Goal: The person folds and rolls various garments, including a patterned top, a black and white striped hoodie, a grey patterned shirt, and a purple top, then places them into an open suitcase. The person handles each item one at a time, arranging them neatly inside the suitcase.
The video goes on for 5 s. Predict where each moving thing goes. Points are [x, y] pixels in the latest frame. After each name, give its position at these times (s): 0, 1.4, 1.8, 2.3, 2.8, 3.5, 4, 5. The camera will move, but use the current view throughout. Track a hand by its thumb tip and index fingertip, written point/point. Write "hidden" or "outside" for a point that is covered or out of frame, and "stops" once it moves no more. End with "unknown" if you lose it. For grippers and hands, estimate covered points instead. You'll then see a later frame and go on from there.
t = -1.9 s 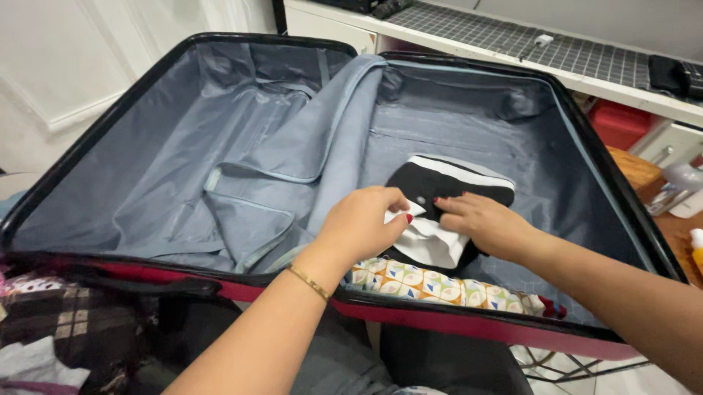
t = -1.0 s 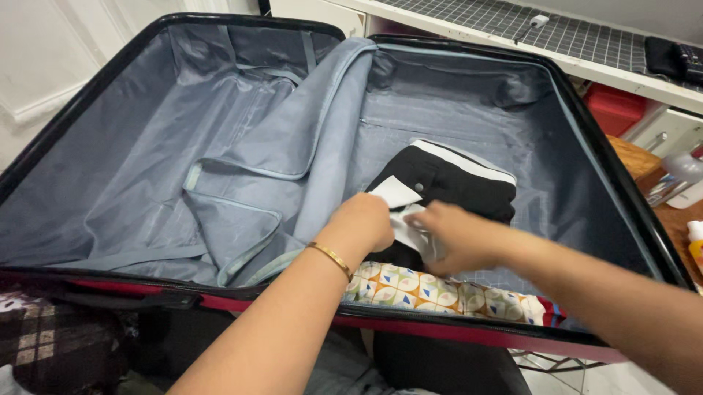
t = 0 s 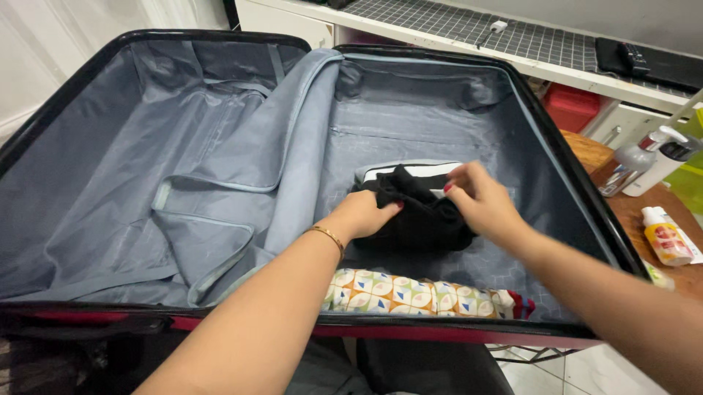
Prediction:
black, white and grey striped hoodie: [415, 208] [408, 236] [405, 256] [399, 256] [401, 254] [394, 252] [395, 245] [390, 245]
left hand: [402, 205]/[387, 205] [385, 204]/[349, 225] [403, 219]/[383, 208] [388, 224]/[369, 226] [384, 227]/[373, 213] [401, 257]/[372, 196] [388, 263]/[363, 227] [391, 245]/[374, 205]
right hand: [452, 191]/[452, 178] [417, 216]/[416, 203] [394, 211]/[393, 226] [417, 272]/[392, 224] [405, 243]/[395, 228] [397, 224]/[386, 201] [412, 257]/[379, 217] [390, 212]/[385, 206]

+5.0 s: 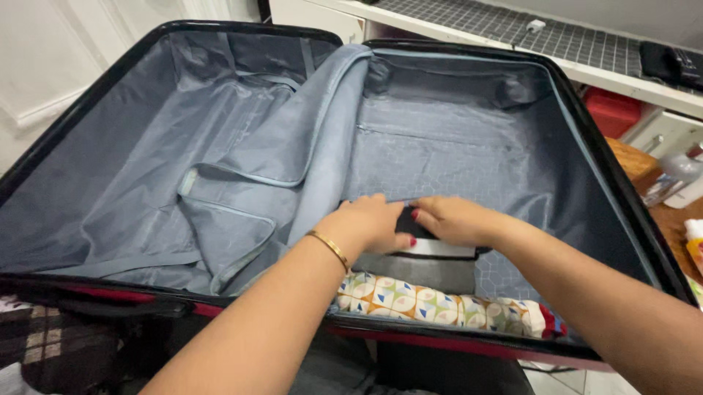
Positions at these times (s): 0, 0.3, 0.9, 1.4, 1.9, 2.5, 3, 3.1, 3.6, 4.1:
black, white and grey striped hoodie: [415, 250] [410, 257] [413, 249] [409, 267] stops
grey patterned shirt: hidden hidden hidden hidden outside outside outside outside [280, 246] [294, 210]
left hand: [416, 250]/[399, 209] [413, 286]/[392, 222] [406, 262]/[385, 221] [401, 250]/[388, 198] [204, 283]/[159, 226] outside outside outside [121, 191]/[104, 169] [206, 199]/[295, 198]
right hand: [415, 217]/[410, 211] [402, 232]/[401, 219] [406, 227]/[404, 213] [399, 202]/[400, 186] [193, 249]/[190, 217] outside outside outside [328, 155]/[315, 146] [367, 258]/[313, 237]

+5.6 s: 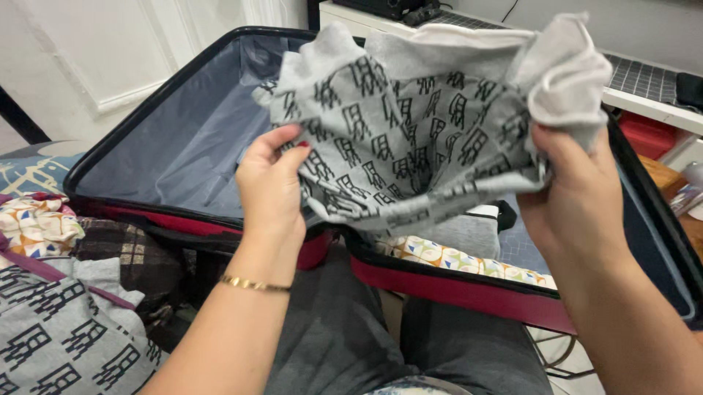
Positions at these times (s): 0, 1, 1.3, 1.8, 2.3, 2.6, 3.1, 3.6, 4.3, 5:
grey patterned shirt: [423, 137] [422, 212] [450, 230] [435, 218] [398, 232] [383, 227] [389, 229] [394, 226] [403, 222] [409, 219]
left hand: [307, 149]/[295, 129] [416, 190]/[435, 167] [340, 193]/[297, 167] [300, 175]/[281, 151] [296, 213]/[256, 181] [297, 211]/[258, 179] [297, 212]/[258, 186] [338, 162]/[322, 156] [444, 246]/[438, 205] [462, 248]/[453, 216]
right hand: [536, 133]/[555, 85] [468, 194]/[473, 150] [575, 256]/[601, 214] [557, 250]/[579, 191] [506, 200]/[517, 161] [470, 191]/[472, 178] [525, 199]/[513, 201] [471, 197]/[483, 156] [542, 224]/[540, 238] [535, 204]/[561, 165]

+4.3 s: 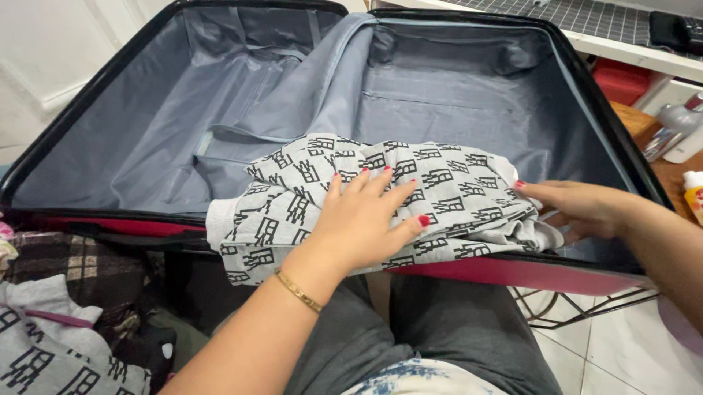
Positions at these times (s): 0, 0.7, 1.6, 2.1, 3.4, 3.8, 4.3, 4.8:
grey patterned shirt: [379, 203] [383, 200] [362, 208] [347, 203] [322, 212] [309, 207] [318, 197] [388, 164]
left hand: [421, 225]/[412, 182] [439, 226]/[430, 192] [421, 192]/[389, 154] [425, 167]/[401, 172] [364, 161]/[340, 169] [311, 140]/[328, 160] [290, 151]/[324, 153] [365, 114]/[365, 115]
right hand: [523, 190]/[522, 203] [514, 170]/[538, 126] [464, 184]/[476, 178] [415, 190]/[442, 143] [347, 190]/[369, 173] [293, 236]/[316, 148] [312, 183]/[298, 187] [391, 163]/[372, 152]

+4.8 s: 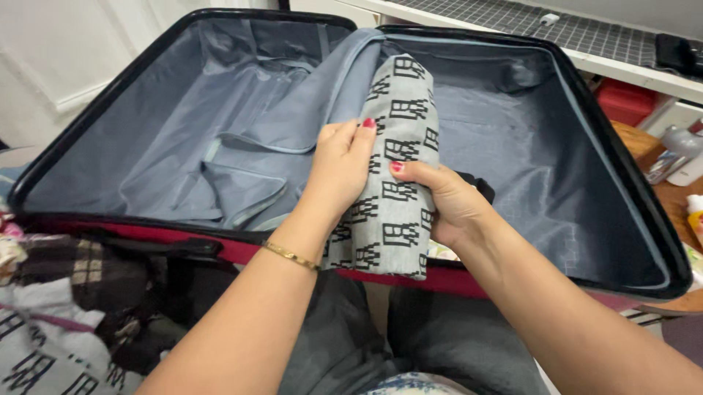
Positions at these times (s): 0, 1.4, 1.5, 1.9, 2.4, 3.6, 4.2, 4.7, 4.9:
grey patterned shirt: [393, 170] [416, 140] [411, 140] [438, 121] [427, 139] [407, 149] [401, 149] [394, 150] [394, 142]
left hand: [372, 122]/[372, 123] [431, 179]/[395, 180] [431, 181]/[397, 169] [416, 172]/[405, 105] [415, 179]/[400, 127] [417, 178]/[411, 153] [416, 180]/[406, 159] [413, 179]/[399, 156] [417, 177]/[401, 145]
right hand: [397, 169]/[378, 158] [422, 173]/[409, 143] [425, 178]/[411, 142] [447, 131]/[418, 120] [418, 147]/[406, 127] [415, 155]/[423, 155] [413, 160]/[411, 150] [410, 159]/[412, 149] [409, 156]/[411, 144]

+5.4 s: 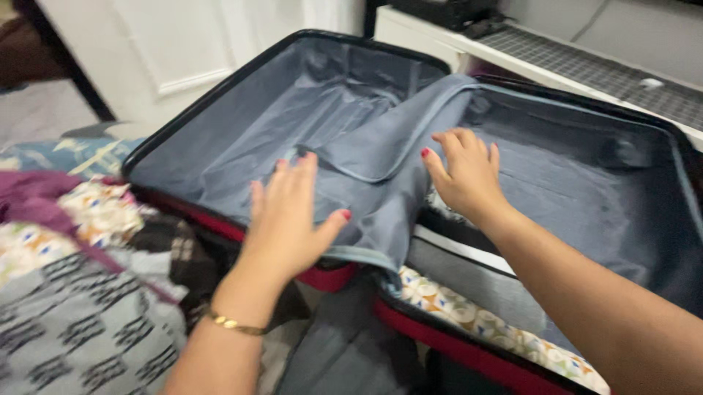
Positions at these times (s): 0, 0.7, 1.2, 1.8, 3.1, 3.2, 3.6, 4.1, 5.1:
grey patterned pants: [82, 329] [71, 381] [139, 324] [362, 214] [418, 251] [420, 263] [410, 257] [424, 271] [404, 276]
left hand: [345, 217]/[308, 157] [95, 328]/[28, 288] [103, 224]/[130, 222] [329, 128]/[365, 123] [336, 166]/[323, 164] [349, 163]/[299, 139] [476, 374]/[466, 301] [485, 356]/[479, 314] [486, 354]/[454, 308]
right hand: [426, 159]/[435, 139] [164, 312]/[169, 281] [144, 344]/[187, 263] [380, 198]/[365, 135] [495, 361]/[460, 322] [492, 359]/[453, 322] outside/[452, 321] [538, 353]/[481, 278] [517, 372]/[463, 319]

